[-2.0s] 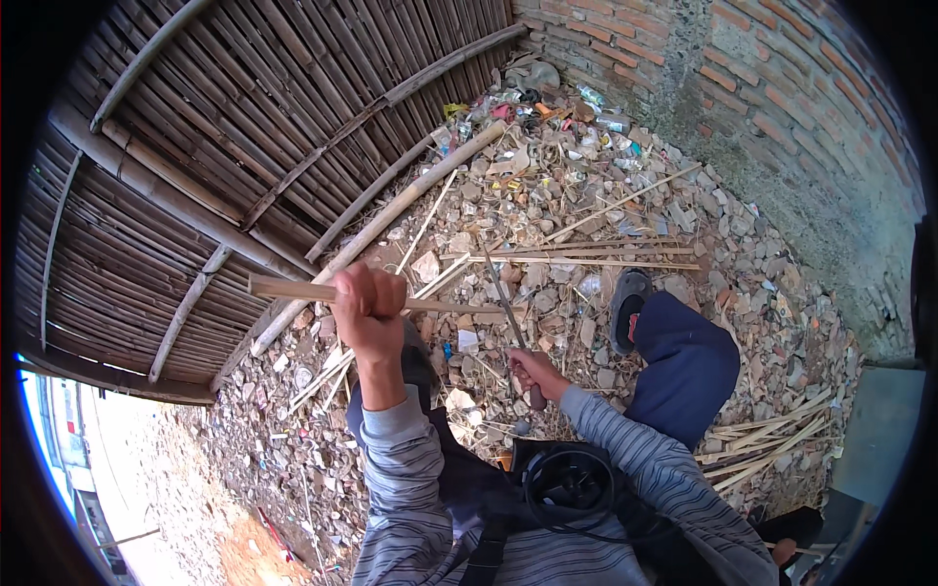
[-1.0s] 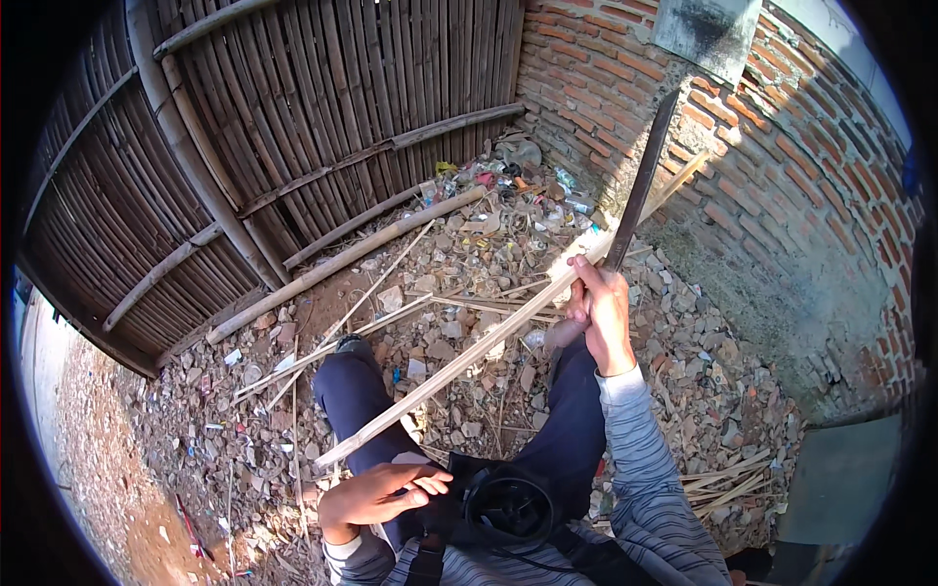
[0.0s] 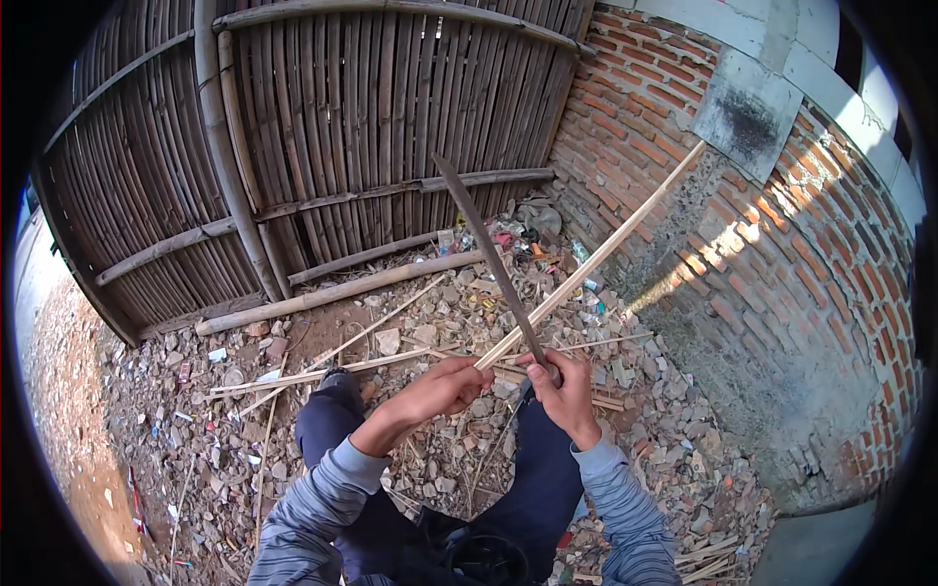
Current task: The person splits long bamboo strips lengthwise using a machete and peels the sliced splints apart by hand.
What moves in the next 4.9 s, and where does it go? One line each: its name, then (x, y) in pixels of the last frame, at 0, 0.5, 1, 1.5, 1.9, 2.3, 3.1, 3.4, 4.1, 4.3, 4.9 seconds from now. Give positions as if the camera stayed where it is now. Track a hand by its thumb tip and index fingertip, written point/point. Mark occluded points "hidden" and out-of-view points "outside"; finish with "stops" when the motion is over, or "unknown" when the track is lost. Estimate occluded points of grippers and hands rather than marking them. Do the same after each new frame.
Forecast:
machete: (501, 275) (422, 285) (422, 286) (441, 280) (419, 309) (423, 289) (458, 272) (425, 299) (487, 256) (466, 269) (505, 253)
long pale bamboo strip: (579, 274) (523, 249) (501, 255) (502, 266) (508, 274) (502, 268) (505, 270) (504, 270) (506, 275) (507, 273) (500, 282)
left hand: (483, 371)/(486, 387) (460, 338)/(456, 343) (450, 345)/(443, 348) (448, 352)/(441, 353) (451, 356)/(441, 358) (446, 351)/(441, 356) (452, 351)/(444, 356) (451, 353)/(442, 355) (450, 356)/(441, 359) (448, 354)/(439, 358) (430, 367)/(425, 369)
right hand: (525, 364)/(527, 360) (475, 342)/(492, 332) (472, 330)/(484, 325) (484, 323)/(497, 322) (475, 346)/(487, 339) (468, 338)/(480, 337) (491, 321)/(501, 322) (481, 334)/(491, 327) (513, 306)/(519, 312) (502, 317)/(509, 319) (526, 302)/(522, 313)

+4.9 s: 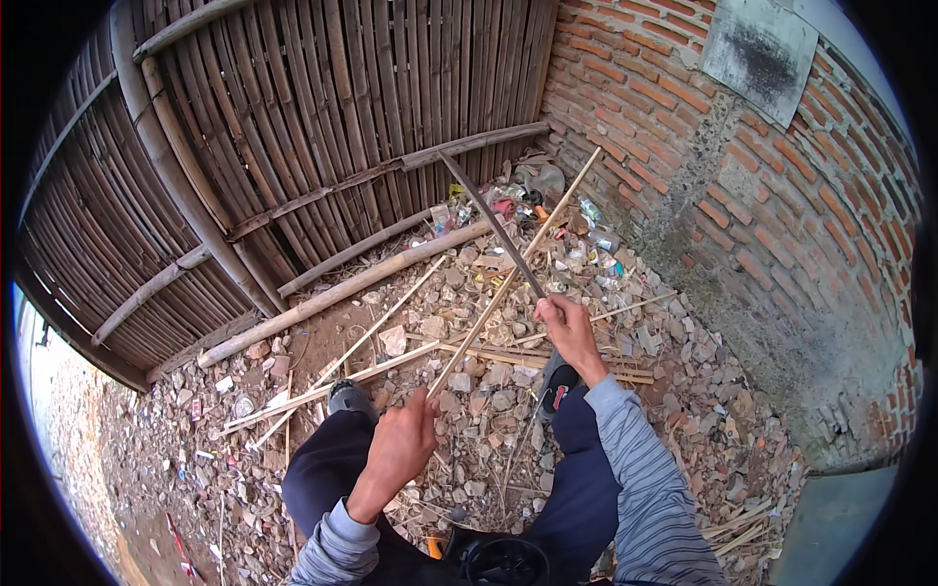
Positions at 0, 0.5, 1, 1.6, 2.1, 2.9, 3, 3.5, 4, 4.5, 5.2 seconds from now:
machete: (506, 242) (569, 242) (576, 241) (494, 250) (434, 284) (428, 277) (421, 283) (463, 243) (434, 275) (440, 261) (439, 277)
long pale bamboo strip: (504, 287) (526, 301) (526, 304) (539, 272) (509, 280) (508, 277) (510, 276) (511, 276) (515, 278) (511, 275) (515, 284)
left hand: (433, 405)/(428, 407) (424, 448)/(415, 423) (462, 493)/(426, 431) (496, 342)/(489, 353) (471, 348)/(458, 362) (477, 362)/(454, 366) (477, 361)/(455, 365) (472, 363)/(455, 367) (479, 367)/(458, 371) stops
right hand: (540, 302)/(536, 312) (522, 311)/(526, 313) (526, 311)/(530, 314) (518, 329)/(528, 333) (504, 340)/(509, 338) (492, 340)/(498, 334) (496, 336)/(501, 331) (516, 313)/(520, 310) (506, 328)/(508, 321) (501, 324)/(502, 320) (507, 324)/(508, 313)

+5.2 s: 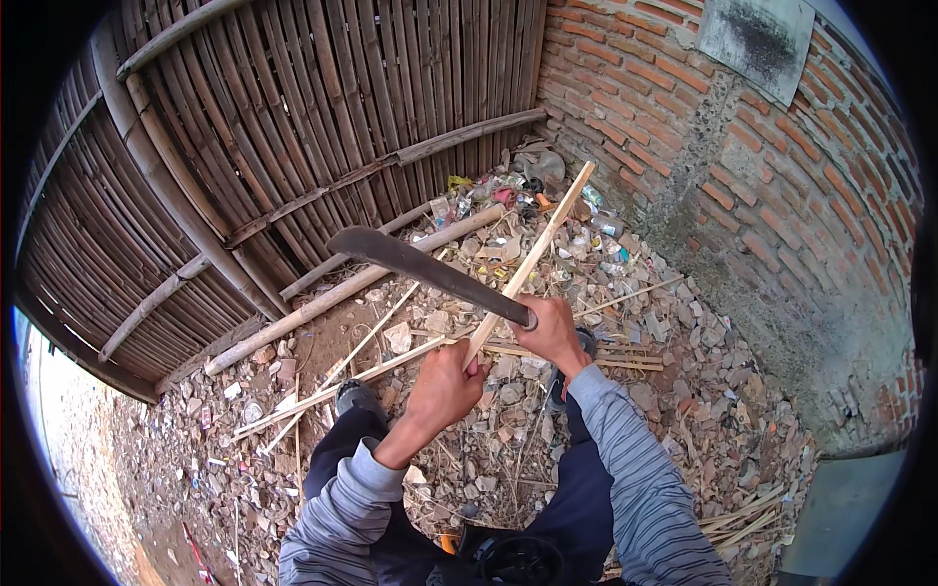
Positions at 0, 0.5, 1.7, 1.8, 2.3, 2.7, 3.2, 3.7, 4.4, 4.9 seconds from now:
machete: (438, 274) (420, 301) (433, 294) (497, 227) (466, 260) (567, 208) (448, 292) (472, 272) (471, 267) (457, 286)
long pale bamboo strip: (517, 278) (521, 279) (518, 291) (520, 293) (520, 297) (531, 298) (513, 289) (518, 300) (513, 297) (516, 289)
left hand: (481, 368)/(461, 373) (483, 374)/(461, 378) (484, 381)/(462, 382) (485, 381)/(464, 381) (487, 386)/(463, 387) (493, 379)/(471, 387) (475, 362)/(468, 373) stops
right hand: (511, 319)/(512, 308) (507, 326)/(507, 318) (512, 321)/(518, 320) (528, 305)/(532, 305) (525, 315)/(531, 312) (561, 290)/(567, 296) (498, 349)/(512, 341) (513, 329)/(522, 325) (517, 323)/(524, 323) (516, 330)/(528, 329)

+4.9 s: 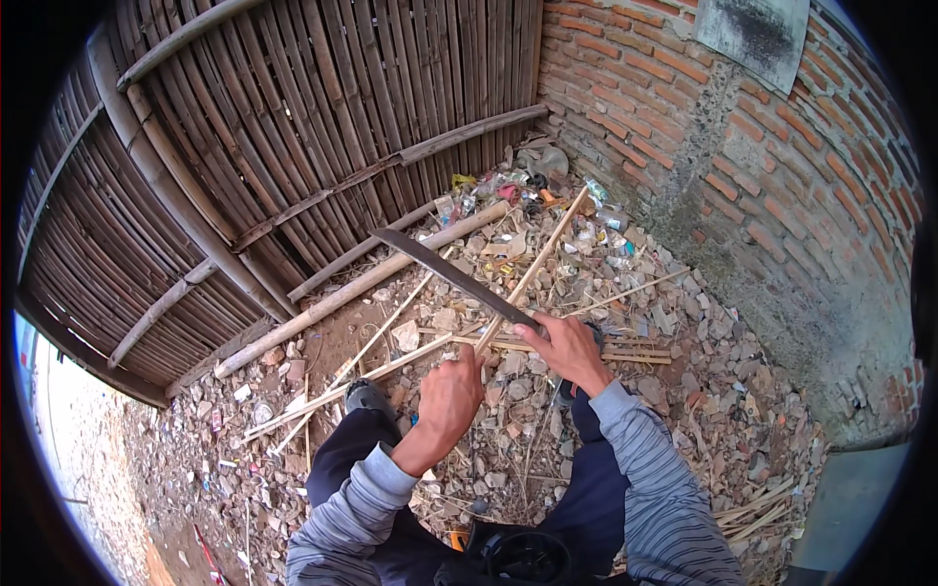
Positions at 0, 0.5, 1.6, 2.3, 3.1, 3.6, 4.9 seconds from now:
machete: (463, 281) (469, 269) (490, 250) (490, 251) (456, 291) (556, 217) (439, 303)
right hand: (523, 324)/(536, 323) (527, 326)/(536, 329) (534, 313)/(542, 310) (536, 312)/(550, 307) (522, 331)/(535, 326) (569, 283)/(561, 300) (511, 353)/(521, 344)

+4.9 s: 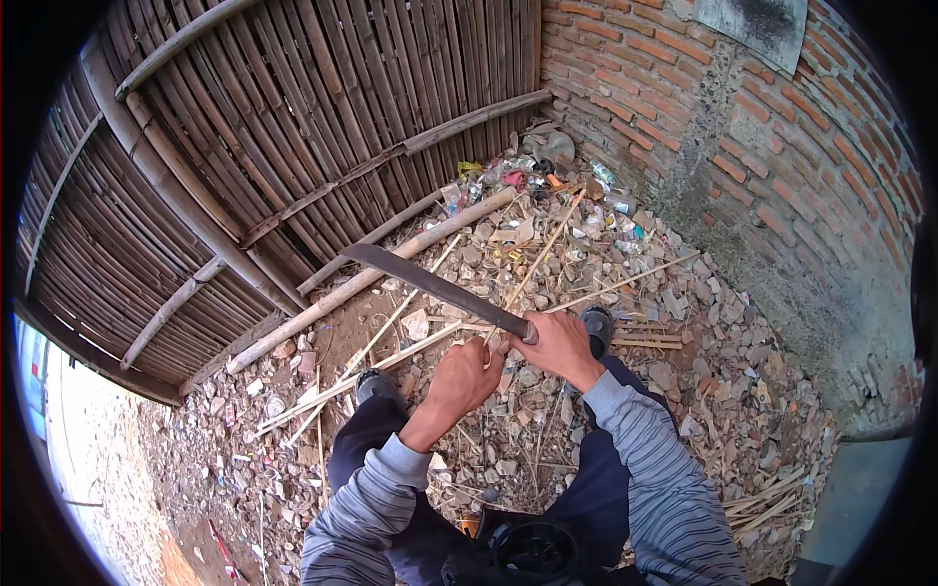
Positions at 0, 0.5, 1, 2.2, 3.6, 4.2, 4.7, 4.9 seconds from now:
machete: (443, 290) (429, 302) (435, 284) (429, 295) (484, 234) (489, 234) (504, 227) (479, 248)
long pale bamboo strip: (525, 278) (526, 284) (525, 281) (526, 280) (524, 286) (527, 294) stops
left hand: (495, 354)/(480, 358) (496, 364)/(483, 360) (483, 361)/(478, 358) (485, 363)/(477, 361) (483, 360)/(475, 360) (480, 368)/(472, 367) (472, 379)/(472, 369) (478, 373)/(471, 371)
right hand: (516, 338)/(526, 330) (512, 351)/(509, 340) (512, 344)/(509, 336) (511, 349)/(510, 344) (533, 312)/(538, 306) (540, 311)/(546, 304) (548, 304)/(552, 297) (535, 319)/(540, 311)

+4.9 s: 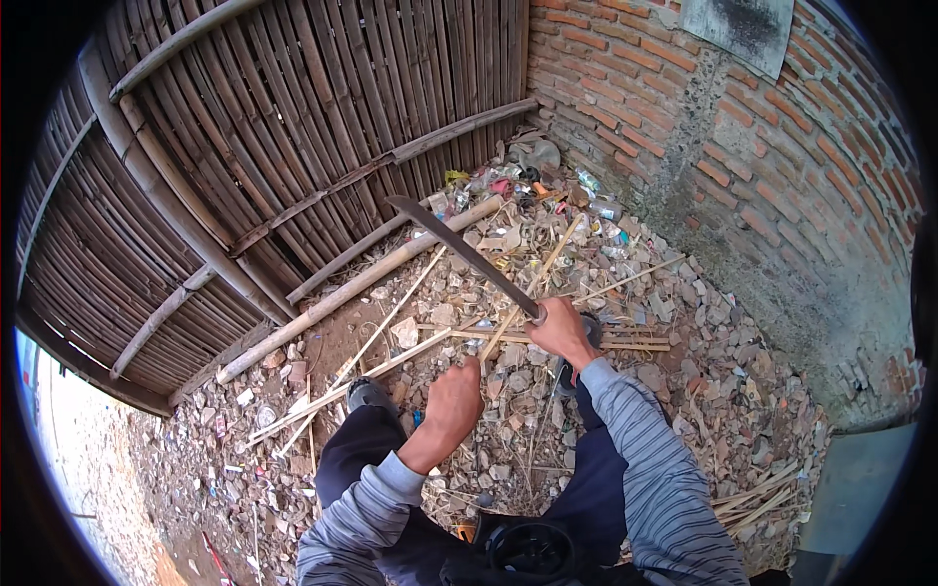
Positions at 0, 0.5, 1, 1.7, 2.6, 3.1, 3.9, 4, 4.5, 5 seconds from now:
machete: (471, 255) (493, 239) (462, 259) (485, 245) (489, 251) (506, 238) (521, 231) (512, 238) (528, 225) (512, 235)
left hand: (472, 377)/(466, 375) (467, 382)/(464, 371) (491, 371)/(476, 367) (482, 369)/(469, 373) (485, 374)/(472, 377) (484, 382)/(472, 385) (480, 387)/(468, 392) (479, 388)/(467, 393) (484, 393)/(470, 395) (471, 396)/(459, 398)
right hand: (527, 323)/(532, 315) (537, 314)/(543, 308) (527, 318)/(529, 312) (542, 307)/(548, 301) (546, 313)/(547, 307) (557, 300)/(562, 288) (568, 297)/(570, 289) (567, 297)/(571, 287) (577, 292)/(582, 277) (561, 297)/(569, 289)

